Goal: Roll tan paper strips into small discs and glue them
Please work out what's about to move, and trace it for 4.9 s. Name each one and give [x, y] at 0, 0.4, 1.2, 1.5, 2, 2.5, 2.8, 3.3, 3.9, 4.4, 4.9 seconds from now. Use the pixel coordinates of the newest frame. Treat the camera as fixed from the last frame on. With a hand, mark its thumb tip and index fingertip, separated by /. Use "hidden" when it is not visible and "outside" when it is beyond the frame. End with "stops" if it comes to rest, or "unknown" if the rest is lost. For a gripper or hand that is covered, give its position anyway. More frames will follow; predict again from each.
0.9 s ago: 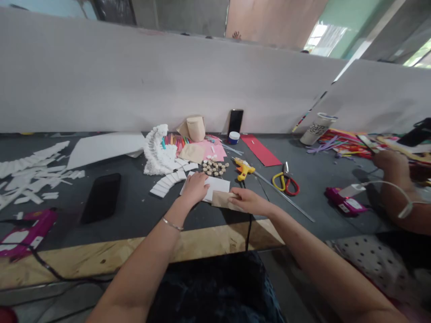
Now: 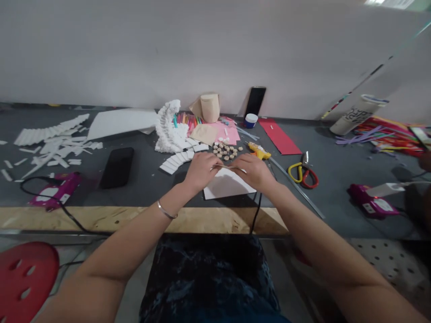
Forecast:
tan paper strip: [227, 167] [225, 181] [223, 180] [189, 156] [186, 161] [184, 162] [175, 160] [238, 160] [222, 170] stops
white rectangular card: [228, 184] [228, 184] [228, 184] [228, 184] [222, 201] [225, 202] [220, 172] stops
left hand: [220, 168]/[223, 169] [213, 185]/[215, 186] [203, 177]/[203, 180] [177, 160]/[176, 166] [182, 161]/[179, 166] [178, 162]/[176, 167] [170, 159]/[167, 164] [232, 163]/[231, 162] [206, 170]/[212, 172] [209, 172]/[212, 174] [211, 174]/[208, 175]
right hand: [231, 168]/[229, 170] [240, 183]/[236, 183] [245, 178]/[240, 171] [247, 179]/[247, 190] [238, 196]/[232, 174] [239, 194]/[240, 182] [240, 180]/[243, 179] [240, 166]/[228, 148] [236, 174]/[232, 173] stops

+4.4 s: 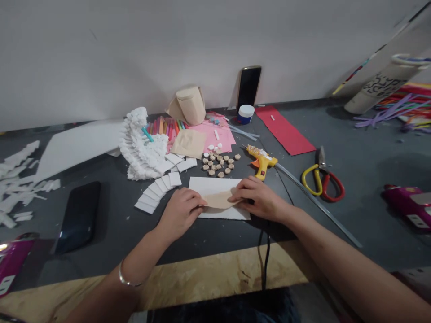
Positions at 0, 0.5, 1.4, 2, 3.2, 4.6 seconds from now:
left hand: [202, 204]/[207, 206] [205, 205]/[202, 207] [205, 206]/[199, 209] [204, 203]/[197, 210] [203, 207]/[219, 202] [218, 209]/[216, 207]
right hand: [236, 202]/[231, 201] [238, 201]/[235, 200] [238, 201]/[245, 203] [238, 200]/[248, 203] [225, 241]/[217, 203] [229, 202]/[228, 202]

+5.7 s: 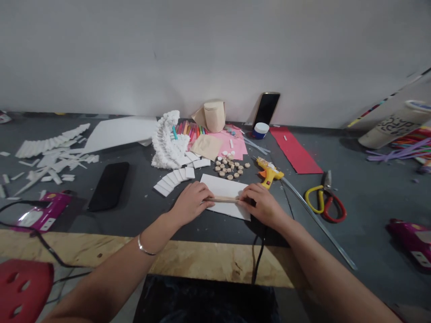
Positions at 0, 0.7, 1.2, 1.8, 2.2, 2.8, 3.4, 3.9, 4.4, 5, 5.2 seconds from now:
tan paper strip: [225, 200] [228, 182] [245, 133] [256, 129] [251, 130] [248, 134] [248, 134] [255, 136] [254, 129] stops
left hand: [214, 203]/[212, 199] [216, 179]/[214, 181] [219, 123]/[226, 120] [225, 131]/[222, 131] [218, 127]/[215, 128] [223, 139]/[225, 136] [220, 133]/[222, 126] [224, 146]/[230, 138] [223, 136]/[217, 131] [224, 128]/[217, 130] [224, 128]/[217, 129]
right hand: [239, 201]/[242, 202] [243, 181]/[242, 182] [276, 133]/[270, 138] [289, 140]/[292, 141] [277, 136]/[282, 139] [263, 142]/[257, 142] [262, 142]/[253, 117] [284, 136]/[268, 130] [280, 141]/[275, 131] [279, 130]/[275, 132] [277, 133]/[276, 132]

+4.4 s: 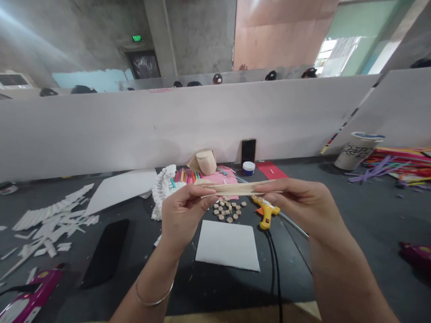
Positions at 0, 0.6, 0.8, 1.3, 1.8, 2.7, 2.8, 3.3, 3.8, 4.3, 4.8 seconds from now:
tan paper strip: [239, 189] [238, 188] [238, 189] [238, 190] [237, 190] [230, 220] [229, 232] [228, 246] stops
left hand: [217, 197]/[212, 194] [216, 193]/[212, 194] [216, 193]/[211, 194] [215, 194]/[210, 197] [214, 191]/[207, 195] [216, 223]/[216, 226] [216, 234]/[217, 238] [215, 249]/[215, 252] [217, 250]/[221, 249] [219, 247]/[217, 250] [217, 246]/[217, 250]
right hand: [262, 196]/[256, 189] [258, 188]/[257, 187] [257, 190]/[257, 187] [258, 190]/[259, 188] [258, 189]/[259, 186] [243, 217]/[242, 218] [244, 230]/[242, 232] [242, 244]/[241, 247] [241, 246]/[238, 247] [239, 244]/[240, 246] [240, 243]/[242, 247]

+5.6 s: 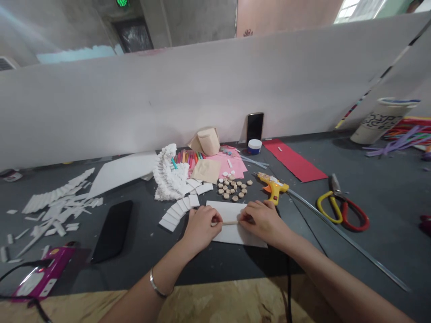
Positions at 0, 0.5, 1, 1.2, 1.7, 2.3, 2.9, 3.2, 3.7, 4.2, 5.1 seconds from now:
tan paper strip: [230, 223] [233, 221] [241, 213] [246, 212] [242, 211] [243, 211] [246, 211] [244, 213] [243, 216] stops
left hand: [218, 223]/[220, 225] [222, 223]/[224, 224] [226, 215]/[233, 217] [235, 213]/[238, 214] [238, 212]/[238, 211] [236, 212]/[237, 210] [239, 212]/[239, 213] [236, 214]/[238, 218] [237, 219]/[239, 216] [248, 219]/[249, 221] [243, 218]/[244, 219]
right hand: [245, 220]/[244, 223] [248, 220]/[248, 224] [254, 214]/[248, 206] [255, 212]/[251, 203] [247, 222]/[247, 207] [252, 214]/[256, 214] [253, 211]/[262, 205] [251, 212]/[261, 210] [251, 216]/[260, 212] [251, 217]/[259, 211] [251, 214]/[252, 216]

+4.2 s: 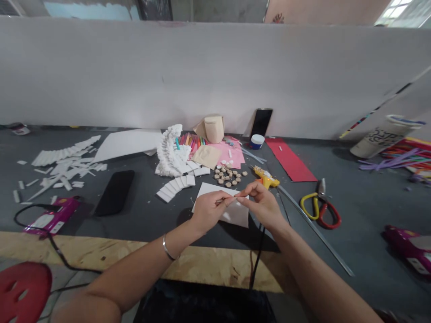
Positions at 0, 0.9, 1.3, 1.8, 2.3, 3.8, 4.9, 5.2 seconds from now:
tan paper strip: [233, 197] [234, 198] [234, 197] [239, 197] [243, 193] stops
left hand: [234, 199]/[235, 202] [231, 197]/[231, 199] [231, 198]/[231, 203] [232, 200]/[232, 202] [230, 200]/[230, 201] [227, 193]/[225, 191] [226, 194]/[223, 197] [225, 193]/[223, 195]
right hand: [238, 198]/[246, 195] [238, 197]/[239, 199] [233, 201]/[235, 197] [232, 201]/[233, 197] [240, 194]/[242, 194] stops

